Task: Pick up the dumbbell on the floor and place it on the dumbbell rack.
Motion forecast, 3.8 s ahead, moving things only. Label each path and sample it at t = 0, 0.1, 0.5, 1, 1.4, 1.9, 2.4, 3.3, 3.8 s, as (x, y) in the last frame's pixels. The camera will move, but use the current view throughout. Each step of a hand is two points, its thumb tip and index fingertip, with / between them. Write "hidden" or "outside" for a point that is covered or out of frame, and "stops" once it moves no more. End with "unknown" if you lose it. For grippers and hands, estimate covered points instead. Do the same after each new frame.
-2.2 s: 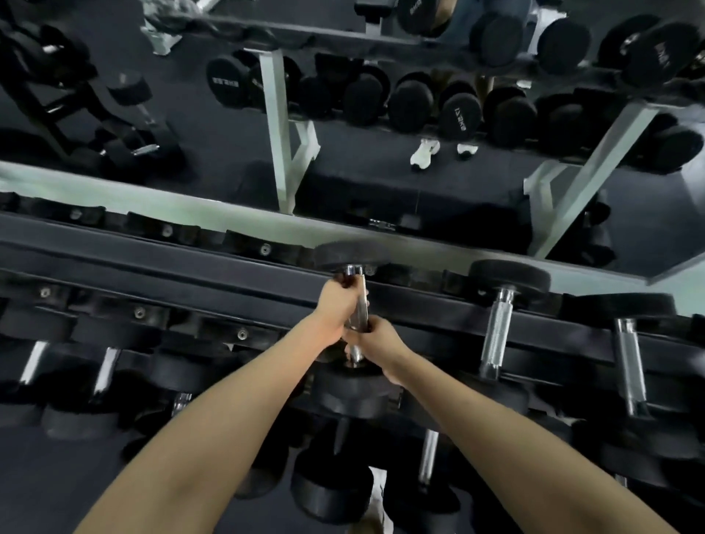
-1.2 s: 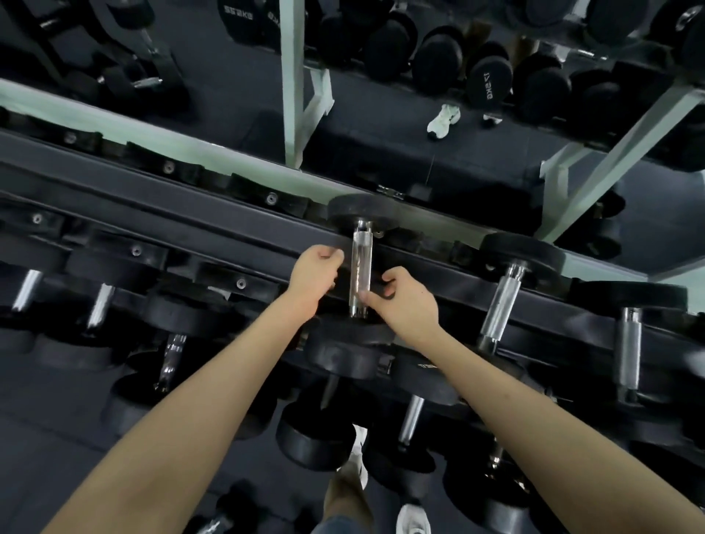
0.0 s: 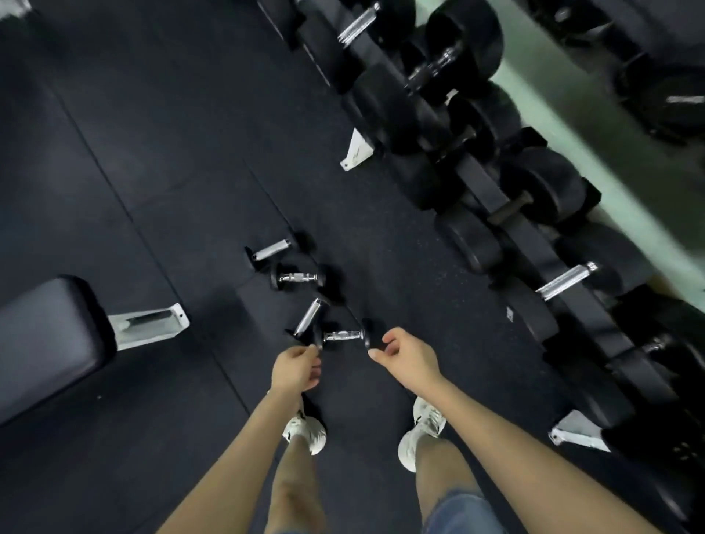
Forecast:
small black dumbbell with contoured chrome handle: (343, 336) (343, 336) (343, 336) (342, 334) (343, 330) (330, 292) (402, 155) outside outside
left hand: (315, 347)/(319, 356) (308, 347)/(312, 355) (324, 336)/(331, 343) (330, 327)/(340, 329) (335, 321)/(342, 326) (324, 272)/(328, 279) (406, 114)/(405, 127) outside outside
right hand: (368, 350)/(381, 343) (353, 347)/(365, 344) (340, 335)/(349, 333) (341, 343)/(350, 336) (339, 339)/(353, 338) (320, 299)/(344, 312) (376, 163)/(399, 214) outside outside

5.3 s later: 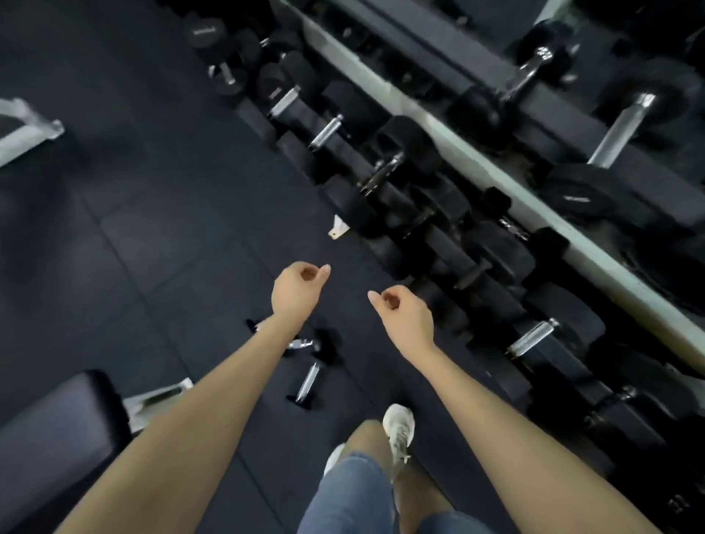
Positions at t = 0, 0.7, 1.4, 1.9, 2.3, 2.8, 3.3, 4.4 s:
small black dumbbell with straight steel handle: (308, 382) (308, 382) (309, 382) (304, 386) (300, 373) (317, 256) (373, 128) (436, 24)
left hand: (327, 263)/(322, 274) (228, 400)/(226, 408) (312, 368)/(314, 370) (312, 371)/(315, 376) (313, 357)/(314, 359) (327, 236)/(334, 240) (388, 102)/(391, 109) (453, 4)/(451, 14)
right hand: (371, 292)/(382, 299) (280, 411)/(289, 420) (303, 389)/(307, 391) (297, 393)/(296, 401) (293, 379)/(295, 383) (302, 263)/(309, 271) (362, 130)/(360, 146) (429, 29)/(426, 39)

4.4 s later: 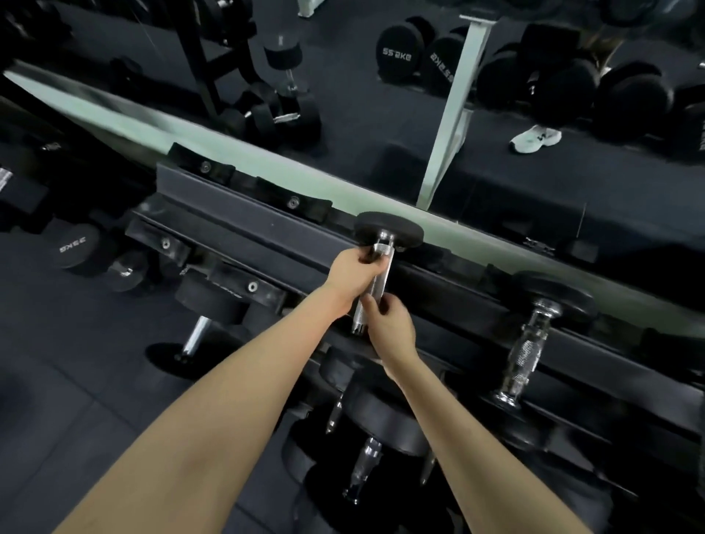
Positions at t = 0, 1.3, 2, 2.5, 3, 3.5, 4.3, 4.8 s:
small black dumbbell with contoured chrome handle: outside outside outside outside outside outside (207, 262) (259, 228)
left hand: (387, 257)/(386, 257) outside outside outside outside outside (227, 243)/(218, 248) (270, 222)/(265, 219)
right hand: (366, 293)/(366, 301) outside outside outside outside outside (209, 284)/(212, 301) (248, 249)/(247, 254)

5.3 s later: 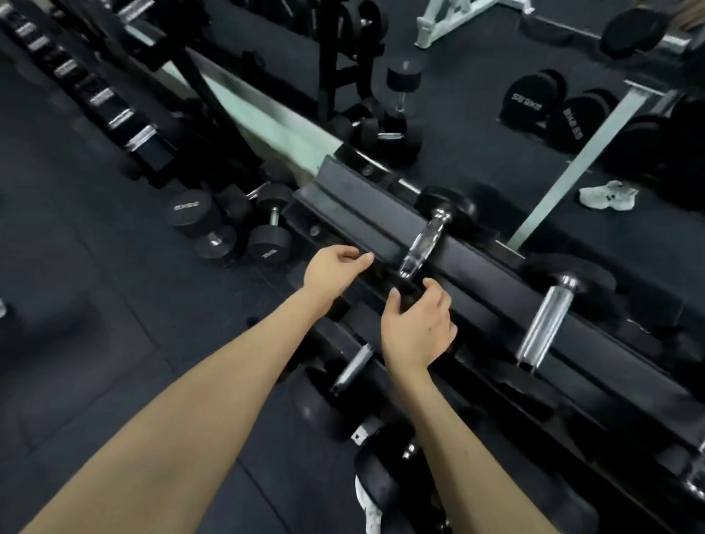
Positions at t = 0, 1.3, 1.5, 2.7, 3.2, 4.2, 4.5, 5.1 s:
small black dumbbell with straight steel handle: hidden outside outside (174, 522) (252, 279) (338, 190) (336, 182) (331, 186)
left hand: (373, 255)/(360, 254) outside outside (181, 489)/(170, 508) (271, 257)/(254, 268) (362, 176)/(349, 179) (353, 175)/(349, 173) (349, 131)/(348, 145)
right hand: (396, 292)/(426, 283) outside outside outside (255, 307)/(257, 329) (325, 193)/(317, 200) (317, 189)/(321, 202) (312, 216)/(324, 221)

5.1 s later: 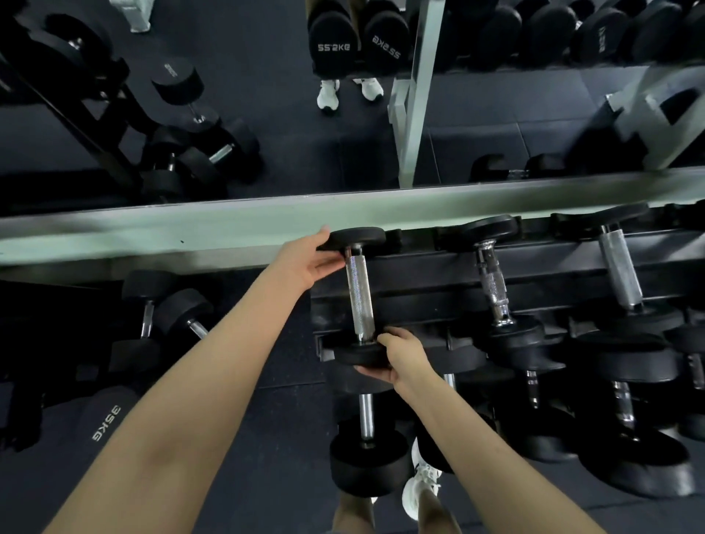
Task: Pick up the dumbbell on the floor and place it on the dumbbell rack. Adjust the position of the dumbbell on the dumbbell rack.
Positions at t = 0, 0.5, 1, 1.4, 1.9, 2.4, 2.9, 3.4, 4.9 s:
left hand: (333, 231)/(334, 242) (343, 232)/(338, 238) (437, 247)/(419, 246) (479, 224)/(459, 228) (483, 225)/(461, 227) (540, 237)/(534, 245) (614, 232)/(599, 234) (620, 229)/(600, 228) outside
right hand: (375, 340)/(377, 330) (375, 334)/(377, 333) (521, 294)/(522, 296) (493, 301)/(486, 297) (492, 297)/(485, 296) (673, 278)/(665, 276) (621, 283)/(610, 294) (620, 281)/(606, 290) outside

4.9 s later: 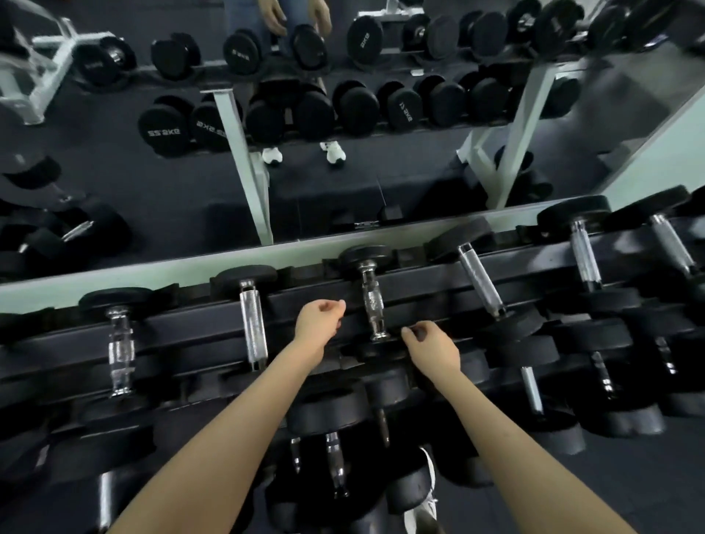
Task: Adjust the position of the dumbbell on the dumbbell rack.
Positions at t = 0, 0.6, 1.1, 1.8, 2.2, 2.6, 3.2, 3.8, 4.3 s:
larger black dumbbell with straight steel handle: (584, 255) (584, 255) (584, 255) (584, 255) (584, 255) (584, 255) (587, 255) (590, 256) (608, 251)
left hand: (343, 301)/(346, 308) (473, 260)/(471, 264) (482, 257)/(482, 257) (485, 261)/(476, 259) (475, 264)/(479, 269) (546, 262)/(549, 269) (590, 235)/(594, 234) (586, 237)/(588, 237) (599, 231)/(596, 245)
right hand: (403, 328)/(416, 327) (484, 292)/(493, 305) (490, 293)/(492, 311) (492, 296)/(487, 309) (545, 294)/(539, 296) (655, 286)/(640, 289) (576, 273)/(572, 272) (578, 273)/(575, 275) (691, 236)/(682, 236)

